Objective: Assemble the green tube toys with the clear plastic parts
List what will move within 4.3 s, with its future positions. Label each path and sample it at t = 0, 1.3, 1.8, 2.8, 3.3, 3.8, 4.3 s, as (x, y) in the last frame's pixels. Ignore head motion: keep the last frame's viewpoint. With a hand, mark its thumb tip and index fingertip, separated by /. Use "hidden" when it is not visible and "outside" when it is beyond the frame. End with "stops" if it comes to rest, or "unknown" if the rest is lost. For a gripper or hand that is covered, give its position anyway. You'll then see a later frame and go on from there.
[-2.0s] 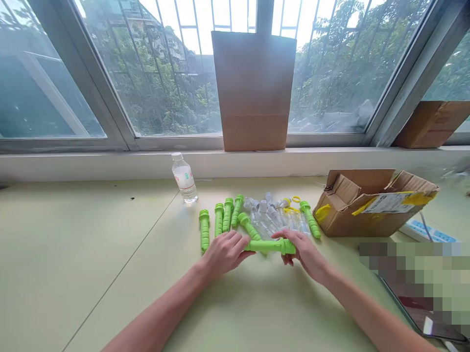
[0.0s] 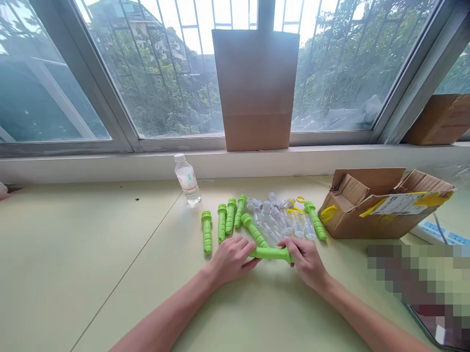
green ribbed tube toy: (269, 253) (267, 254) (265, 259) (270, 251) (268, 250) (264, 242) (264, 240)
yellow plastic ring: (294, 211) (294, 211) (294, 211) (290, 209) (291, 205) (296, 228) (289, 234)
left hand: (258, 256)/(254, 251) (258, 257)/(254, 251) (260, 266)/(256, 252) (258, 257)/(255, 253) (256, 255)/(254, 251) (253, 249)/(251, 246) (253, 248)/(251, 244)
right hand: (285, 239)/(277, 252) (284, 241)/(278, 253) (281, 245)/(276, 257) (285, 212)/(282, 211) (291, 210)/(284, 211) (297, 233)/(289, 227) (291, 233)/(285, 227)

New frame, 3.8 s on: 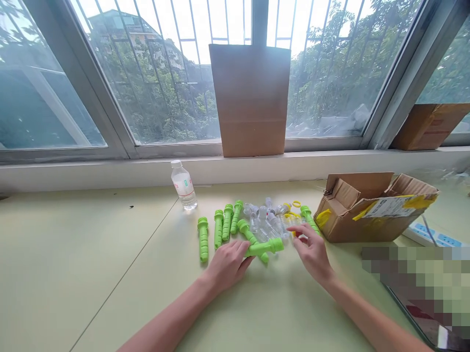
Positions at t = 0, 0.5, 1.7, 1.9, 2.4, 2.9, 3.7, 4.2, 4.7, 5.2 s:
yellow plastic ring: (294, 233) (286, 239) (291, 241) (285, 241) (285, 244) (286, 237) (283, 233) (280, 237) stops
right hand: (294, 238)/(286, 233) (289, 238)/(283, 232) (287, 235)/(281, 246) (285, 237)/(277, 235) (284, 240)/(275, 235) (288, 233)/(285, 234) (285, 237)/(281, 237) (284, 240)/(278, 247) (282, 240)/(278, 238) (282, 240)/(278, 234)

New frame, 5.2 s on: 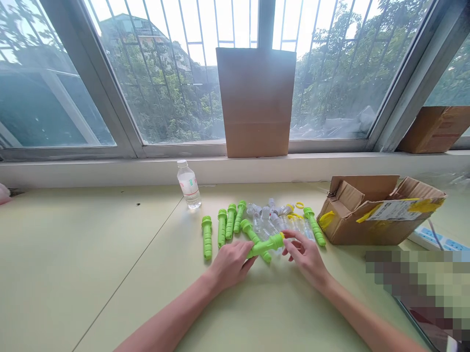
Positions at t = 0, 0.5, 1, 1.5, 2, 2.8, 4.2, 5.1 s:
left hand: (254, 255)/(254, 250) (255, 256)/(253, 251) (255, 255)/(254, 251) (254, 256)/(254, 250) (254, 256)/(253, 251) (257, 263)/(259, 258) (262, 262)/(261, 265) (258, 261)/(254, 252)
right hand: (284, 240)/(280, 234) (284, 240)/(278, 234) (281, 245)/(276, 236) (281, 246)/(276, 234) (280, 246)/(283, 240) (283, 246)/(288, 247) (278, 250)/(288, 247) (279, 252)/(291, 250)

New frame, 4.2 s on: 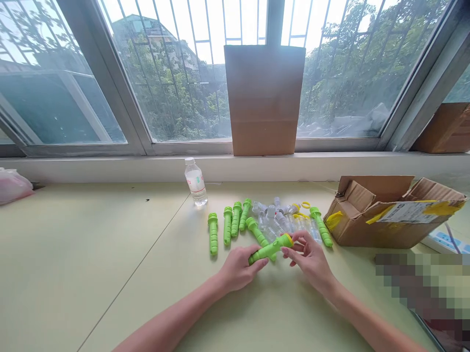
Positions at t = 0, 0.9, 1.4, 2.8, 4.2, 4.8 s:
yellow plastic ring: (289, 240) (291, 237) (292, 240) (289, 236) (284, 248) (283, 245)
left hand: (266, 260)/(265, 263) (263, 259)/(258, 250) (265, 263)/(261, 261) (268, 255)/(261, 254) (266, 259)/(260, 265) (267, 253)/(260, 270)
right hand: (283, 249)/(293, 246) (284, 250)/(296, 249) (282, 251)/(293, 245) (290, 244)/(292, 246) (285, 253)/(278, 245) (287, 250)/(280, 241)

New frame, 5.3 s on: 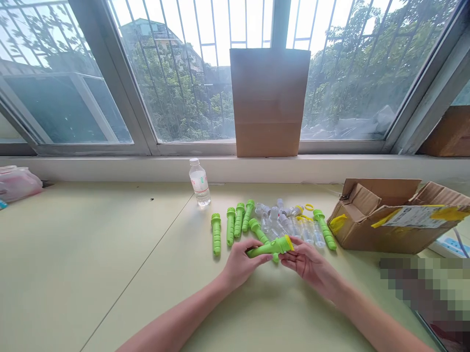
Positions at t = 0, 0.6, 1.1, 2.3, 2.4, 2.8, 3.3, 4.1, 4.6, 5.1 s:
green ribbed tube toy: (269, 247) (266, 241) (264, 220) (266, 234) stops
yellow plastic ring: (289, 242) (284, 234) (283, 217) (283, 228) (283, 228) (283, 227) stops
left hand: (272, 256)/(266, 255) (270, 247)/(265, 251) (265, 224)/(258, 230) (266, 241)/(261, 237) (267, 241)/(261, 239) (269, 239)/(261, 251) (266, 235)/(260, 237) (268, 242)/(263, 238) (269, 240)/(265, 247) (267, 239)/(259, 234)
right hand: (292, 247)/(288, 239) (286, 239)/(283, 233) (283, 223)/(282, 217) (285, 233)/(283, 227) (285, 233)/(284, 227) (285, 234)/(281, 222) (284, 233)/(279, 221) (285, 232)/(281, 225) (284, 231)/(281, 222) (283, 232)/(279, 221)

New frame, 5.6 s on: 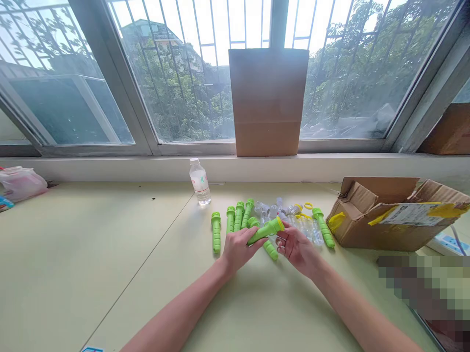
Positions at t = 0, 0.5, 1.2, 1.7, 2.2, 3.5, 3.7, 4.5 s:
left hand: (264, 238)/(261, 232) (266, 238)/(261, 241) (267, 236)/(263, 246) (266, 234)/(253, 252) (265, 230)/(265, 247) (270, 237)/(266, 240) (270, 238)/(259, 242) (266, 233)/(261, 250)
right hand: (282, 231)/(278, 222) (282, 230)/(279, 223) (283, 229)/(280, 222) (283, 230)/(279, 224) (283, 225)/(281, 221) (272, 236)/(282, 228) stops

